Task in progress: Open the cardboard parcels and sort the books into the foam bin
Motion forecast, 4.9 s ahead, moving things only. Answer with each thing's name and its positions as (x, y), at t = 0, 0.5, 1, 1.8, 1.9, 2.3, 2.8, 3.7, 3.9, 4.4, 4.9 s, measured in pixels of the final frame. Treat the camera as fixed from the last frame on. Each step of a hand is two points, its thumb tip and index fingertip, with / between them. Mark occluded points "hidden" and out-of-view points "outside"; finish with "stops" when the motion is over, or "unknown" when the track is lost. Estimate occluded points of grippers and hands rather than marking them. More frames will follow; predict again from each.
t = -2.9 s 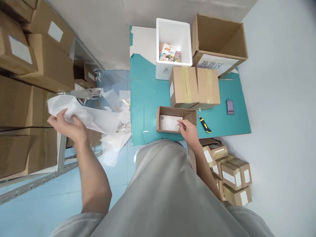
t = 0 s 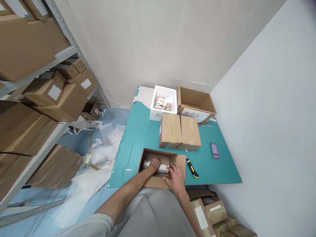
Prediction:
small cardboard parcel with white label: (161, 169) (156, 163) stops
blue, white and yellow textbook: (157, 167) (161, 145) (155, 122) (123, 131) (126, 134) (135, 129) (165, 131) (174, 136) (172, 139) (172, 132) (174, 130)
left hand: (168, 168)/(164, 167) (165, 148)/(163, 141) (144, 128)/(149, 121) (114, 151)/(128, 140) (114, 144)/(111, 132) (120, 138)/(129, 129) (150, 152)/(151, 136) (167, 155)/(172, 142) (155, 140)/(153, 126) (165, 134)/(161, 128) (168, 130)/(164, 125)
right hand: (165, 177)/(167, 168) (166, 153)/(169, 142) (159, 135)/(163, 125) (144, 142)/(150, 127) (147, 144)/(155, 127) (157, 141)/(165, 127) (164, 140)/(169, 129) (181, 140)/(178, 133) (184, 140)/(180, 133) (194, 137)/(192, 138) (195, 131)/(193, 132)

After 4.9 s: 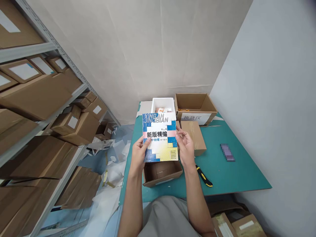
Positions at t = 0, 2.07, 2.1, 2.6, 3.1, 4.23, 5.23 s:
small cardboard parcel with white label: (162, 172) (162, 172) (162, 172) (162, 172) (162, 172) (162, 172) (159, 164)
blue, white and yellow textbook: (160, 137) (158, 144) (160, 146) (171, 154) (170, 154) (166, 158) (161, 114)
left hand: (152, 139)/(152, 134) (157, 146)/(160, 145) (157, 146)/(160, 144) (154, 154)/(154, 158) (153, 153)/(155, 149) (151, 157)/(153, 153) (147, 188)/(146, 184)
right hand: (177, 135)/(177, 136) (153, 156)/(151, 150) (156, 154)/(155, 148) (176, 153)/(177, 150) (180, 152)/(178, 150) (173, 161)/(175, 152) (176, 176)/(177, 176)

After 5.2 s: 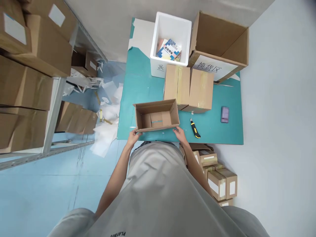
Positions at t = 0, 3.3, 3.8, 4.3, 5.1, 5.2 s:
small cardboard parcel with white label: (157, 116) (113, 128) (180, 228) outside outside outside
left hand: (142, 133)/(141, 130) (110, 138)/(105, 137) (167, 176)/(166, 168) outside outside outside
right hand: (172, 129)/(173, 128) (138, 141)/(141, 140) (176, 224)/(176, 225) outside outside outside

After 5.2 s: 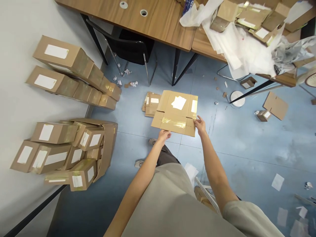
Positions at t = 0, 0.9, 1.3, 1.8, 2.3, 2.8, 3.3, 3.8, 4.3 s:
small cardboard parcel with white label: (176, 113) (163, 135) hidden hidden hidden hidden hidden hidden hidden
left hand: (171, 131)/(171, 131) (106, 198)/(109, 193) outside outside outside outside outside outside outside
right hand: (194, 120)/(197, 117) (128, 160)/(127, 159) outside/(82, 234) outside outside outside outside outside outside

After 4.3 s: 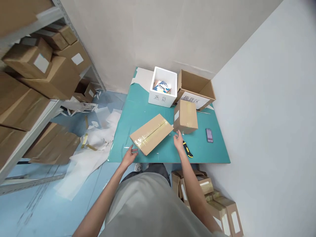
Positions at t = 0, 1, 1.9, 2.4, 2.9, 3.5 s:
cardboard parcel with yellow tape and white label: (152, 134) (152, 143) (154, 141) (150, 146) (150, 146) (152, 144)
left hand: (138, 152)/(133, 144) (133, 154)/(133, 151) (136, 150)/(135, 147) (130, 145)/(130, 145) (131, 159)/(132, 153) (129, 148)/(132, 148)
right hand: (171, 132)/(172, 129) (169, 158)/(169, 152) (174, 156)/(172, 156) (173, 150)/(171, 151) (164, 160)/(164, 157) (172, 150)/(169, 151)

